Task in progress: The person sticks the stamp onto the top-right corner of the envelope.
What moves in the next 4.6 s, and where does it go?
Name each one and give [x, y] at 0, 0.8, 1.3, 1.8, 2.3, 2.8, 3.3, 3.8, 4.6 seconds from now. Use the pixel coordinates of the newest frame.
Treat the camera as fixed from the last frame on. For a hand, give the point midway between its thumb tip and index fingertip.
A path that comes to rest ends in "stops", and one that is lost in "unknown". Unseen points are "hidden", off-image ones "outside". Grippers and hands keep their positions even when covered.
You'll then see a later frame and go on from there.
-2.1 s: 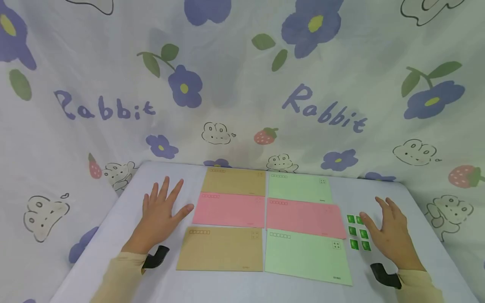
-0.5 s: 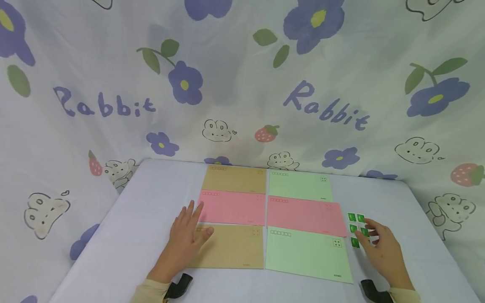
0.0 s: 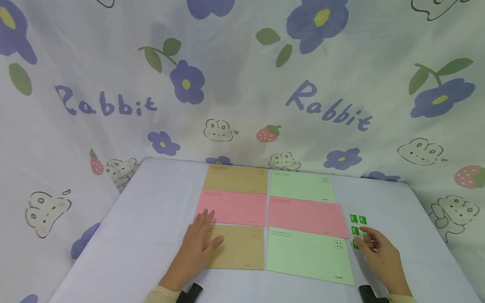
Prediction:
left hand: [209, 225] [220, 237] [220, 245] [219, 247] stops
right hand: [352, 234] [353, 238] [353, 242] [353, 244] [355, 245] [358, 242] [357, 241] [359, 240] [358, 237]

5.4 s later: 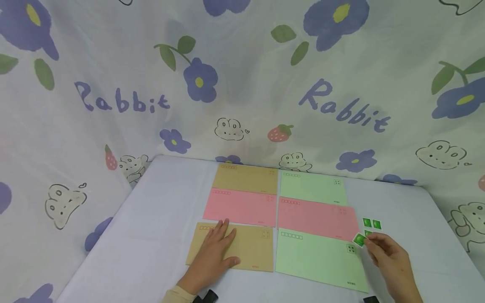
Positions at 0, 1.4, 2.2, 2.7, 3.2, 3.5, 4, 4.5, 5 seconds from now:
green postage stamp: [360, 240] [330, 231] [310, 228] [300, 227] [289, 226] [283, 227] [274, 227] [271, 230] [269, 233]
right hand: [359, 239] [328, 229] [307, 225] [295, 224] [284, 225] [279, 225] [269, 224] [266, 228] [264, 230]

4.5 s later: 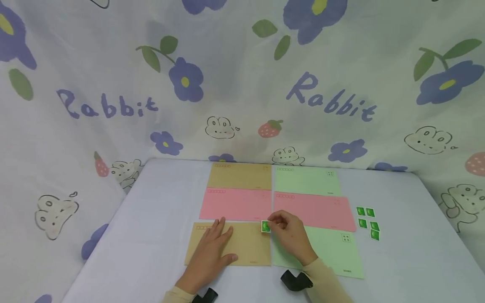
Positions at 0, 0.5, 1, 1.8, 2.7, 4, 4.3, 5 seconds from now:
right hand: [261, 224] [259, 226] [259, 227] [257, 226] [258, 226] [260, 224] [260, 223] [274, 214]

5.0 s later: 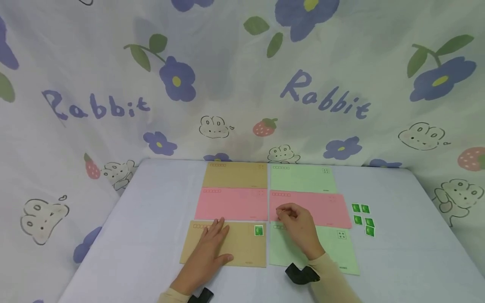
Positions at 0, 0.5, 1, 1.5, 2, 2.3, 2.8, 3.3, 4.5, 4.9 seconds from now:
left hand: [221, 244] [225, 244] [230, 245] [241, 244] [252, 244] [258, 243] [267, 243] [276, 241] [279, 247] [280, 249]
right hand: [270, 213] [283, 208] [305, 207] [319, 208] [333, 209] [342, 210] [356, 211] [367, 212] [365, 226] [363, 228]

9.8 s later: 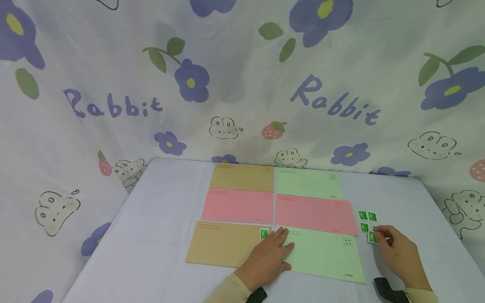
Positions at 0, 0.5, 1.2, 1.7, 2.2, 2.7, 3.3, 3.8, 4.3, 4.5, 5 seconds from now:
green postage stamp: [373, 237] [371, 238] [366, 238] [362, 238] [358, 238] [355, 239] [352, 241] stops
right hand: [372, 234] [370, 234] [364, 234] [359, 233] [354, 233] [351, 234] [347, 235] [343, 236] stops

